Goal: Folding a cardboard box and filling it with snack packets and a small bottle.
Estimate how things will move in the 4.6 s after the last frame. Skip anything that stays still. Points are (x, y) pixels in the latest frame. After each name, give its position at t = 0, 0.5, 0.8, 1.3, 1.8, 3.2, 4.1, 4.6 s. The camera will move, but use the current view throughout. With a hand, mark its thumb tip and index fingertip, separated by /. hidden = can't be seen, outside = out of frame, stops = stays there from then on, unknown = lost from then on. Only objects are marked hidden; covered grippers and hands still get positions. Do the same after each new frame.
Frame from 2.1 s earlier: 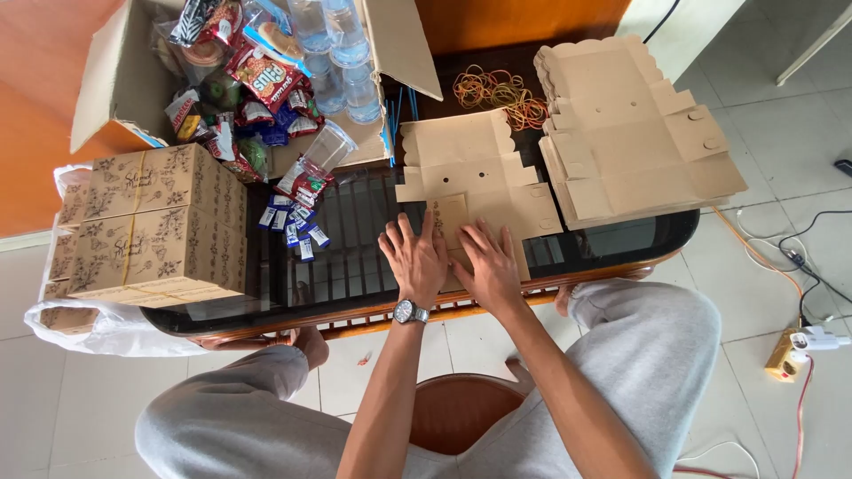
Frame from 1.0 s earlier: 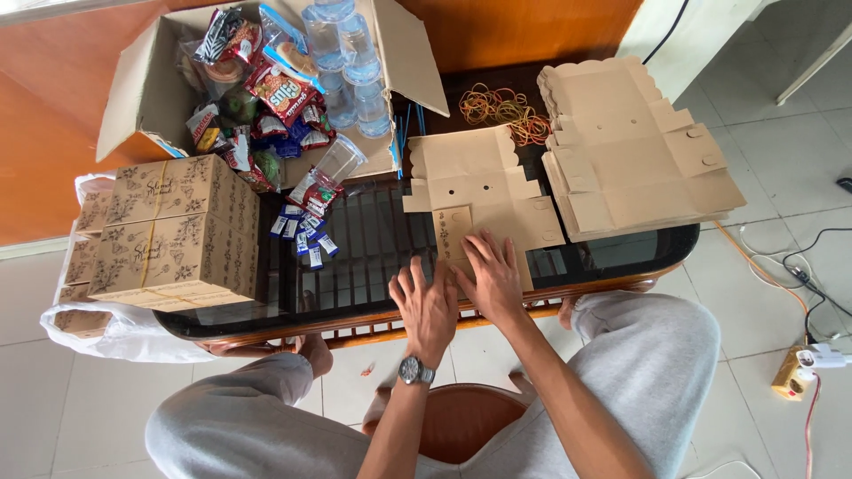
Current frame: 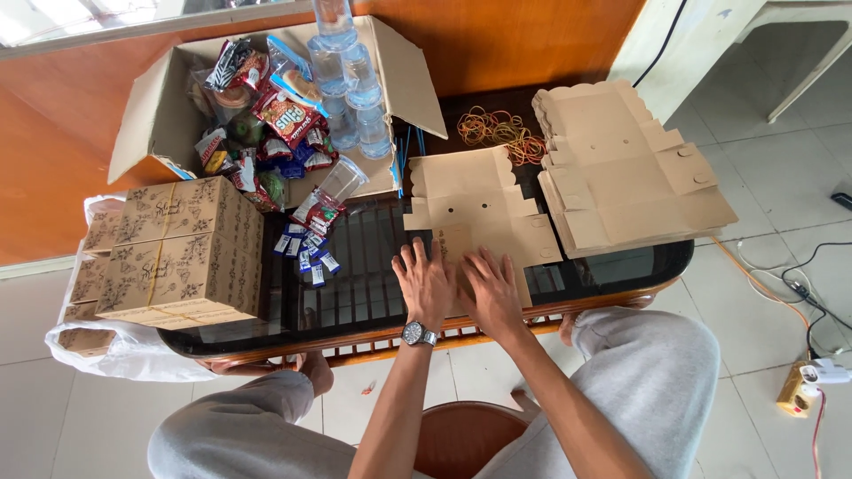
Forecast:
left hand: (447, 263)/(436, 244) (479, 260)/(468, 241) (495, 267)/(478, 244) (496, 268)/(481, 243) (496, 268)/(480, 243) (495, 273)/(490, 248) stops
right hand: (460, 291)/(460, 262) (490, 284)/(470, 258) (507, 274)/(499, 244) (545, 272)/(564, 246) (526, 273)/(514, 248) (506, 256)/(500, 234) (518, 274)/(503, 262) (520, 289)/(507, 268)

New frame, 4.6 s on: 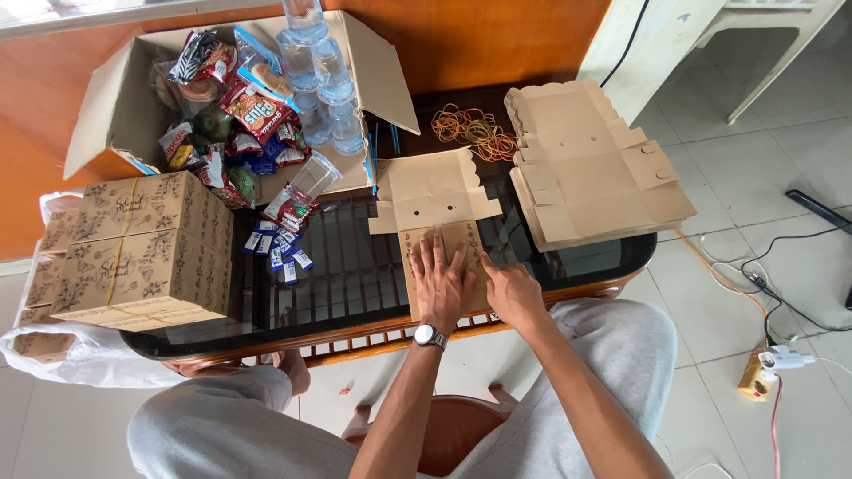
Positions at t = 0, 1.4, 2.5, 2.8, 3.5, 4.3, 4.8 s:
brown die-cut cardboard box blank: (438, 230) (455, 260) stops
left hand: (468, 270)/(464, 246) (472, 309)/(473, 310) (419, 284)/(418, 259) (419, 283)/(418, 262) (419, 253)/(415, 236) (424, 285)/(419, 267) (426, 269)/(417, 252)
right hand: (493, 283)/(481, 262) (430, 251)/(435, 223) (429, 253)/(434, 216) (425, 255)/(424, 231) (432, 256)/(427, 242) stops

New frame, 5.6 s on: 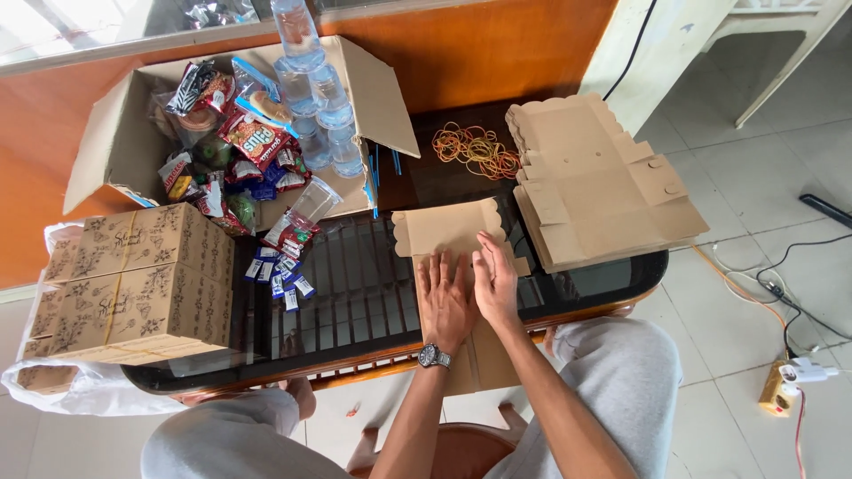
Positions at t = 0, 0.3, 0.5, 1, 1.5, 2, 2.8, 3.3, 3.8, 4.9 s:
left hand: (478, 283)/(465, 257) (468, 279)/(461, 257) (486, 288)/(480, 266) (483, 295)/(484, 266) (481, 299)/(472, 278) (485, 301)/(464, 251) (482, 300)/(472, 262) (480, 298)/(472, 262) (484, 296)/(472, 264) (474, 294)/(471, 266)
right hand: (476, 255)/(476, 237) (501, 259)/(511, 242) (505, 256)/(515, 244) (514, 257)/(499, 247) (484, 266)/(482, 260) (480, 269)/(480, 258) (480, 268)/(475, 256) (479, 276)/(481, 260) (477, 264)/(477, 248) (480, 290)/(492, 277)

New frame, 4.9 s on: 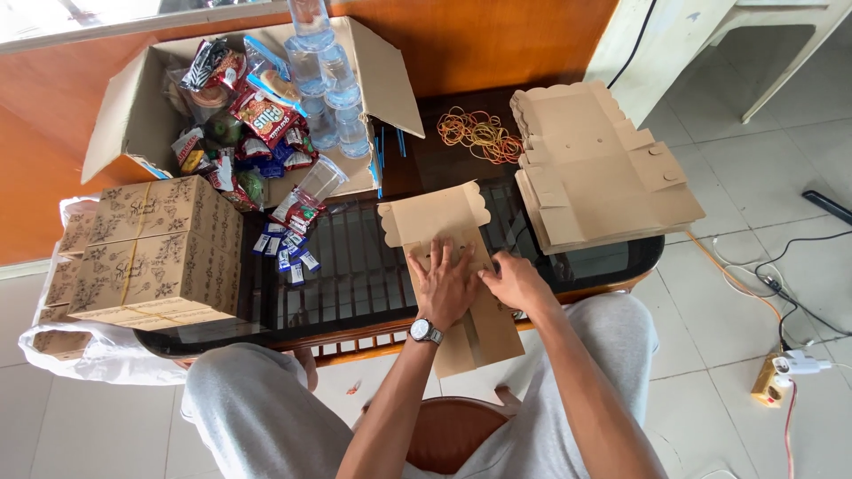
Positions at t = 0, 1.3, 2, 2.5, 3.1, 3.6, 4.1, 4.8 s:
brown die-cut cardboard box blank: (451, 265) (439, 309) (458, 271) (451, 264) (433, 236) (435, 220) stops
left hand: (475, 274)/(473, 248) (378, 294)/(375, 269) (411, 347)/(391, 335) (386, 328)/(393, 319) (436, 309)/(439, 312) (450, 296)/(450, 294) (475, 322)/(484, 303) (475, 313)/(476, 298)
right hand: (481, 271)/(493, 260) (505, 334)/(521, 332) (557, 215)/(555, 205) (542, 230)/(559, 205) (490, 252)/(505, 234) (483, 290)/(491, 287) (502, 285)/(509, 279) (492, 293)/(488, 287)

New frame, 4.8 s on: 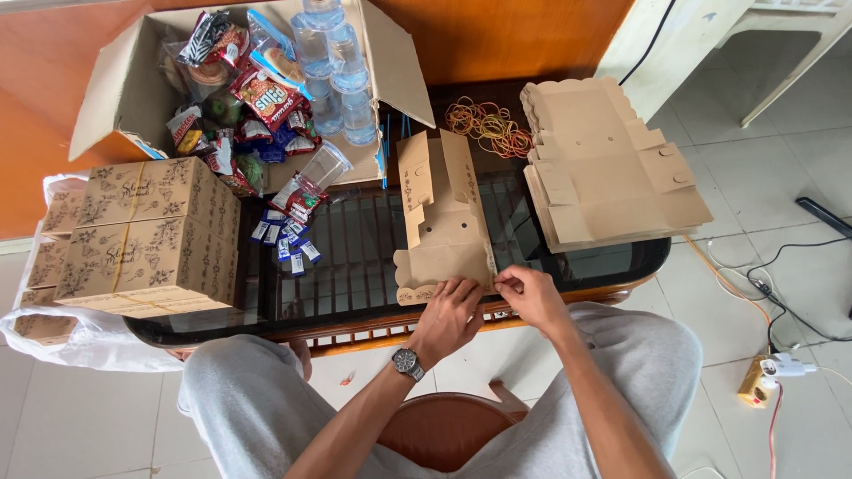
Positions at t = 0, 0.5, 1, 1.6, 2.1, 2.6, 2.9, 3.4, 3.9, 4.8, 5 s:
left hand: (481, 309)/(483, 294) (483, 305)/(485, 293) (486, 302)/(483, 292) (489, 302)/(483, 294) (488, 304)/(483, 295) (482, 310)/(498, 291) (485, 308)/(495, 291) (483, 314)/(483, 298) (410, 303)/(395, 288) (416, 319)/(410, 290) (421, 322)/(416, 290)
right hand: (499, 289)/(495, 283) (497, 283)/(489, 261) (498, 269)/(488, 245) (509, 303)/(499, 298) (512, 314)/(501, 310) (509, 296)/(499, 287) (516, 301)/(509, 288) (468, 288)/(455, 275) (435, 288)/(457, 269) (421, 290)/(433, 268) (425, 290)/(425, 274)

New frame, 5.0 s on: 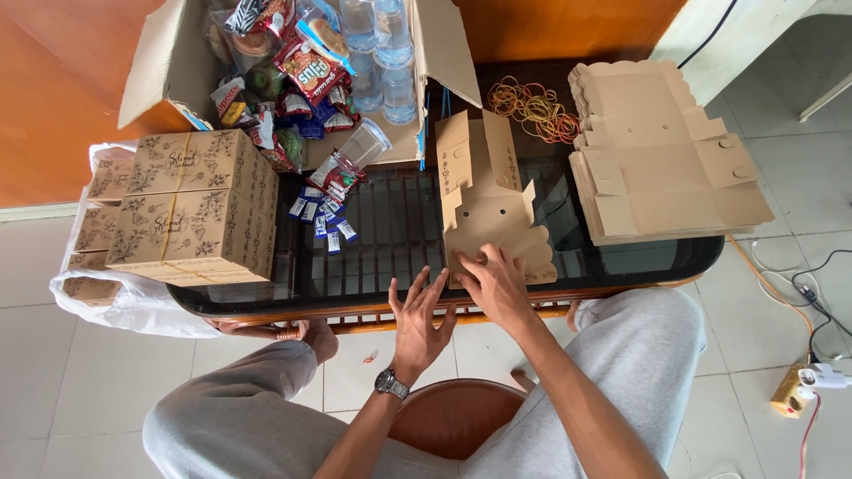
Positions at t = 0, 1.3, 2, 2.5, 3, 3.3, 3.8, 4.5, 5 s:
left hand: (454, 305)/(451, 273) (471, 326)/(459, 284) (449, 311)/(448, 269) (451, 301)/(452, 272) (454, 299)/(459, 290) (455, 297)/(460, 286) (448, 297)/(455, 274) (453, 301)/(439, 287) (457, 296)/(435, 266)
right hand: (459, 274)/(459, 257) (465, 272)/(454, 253) (466, 273)/(463, 265) (467, 274)/(465, 264) (464, 271)/(456, 252) (471, 271)/(459, 251) (482, 268)/(468, 244) (461, 278)/(464, 250) (463, 279)/(466, 252)

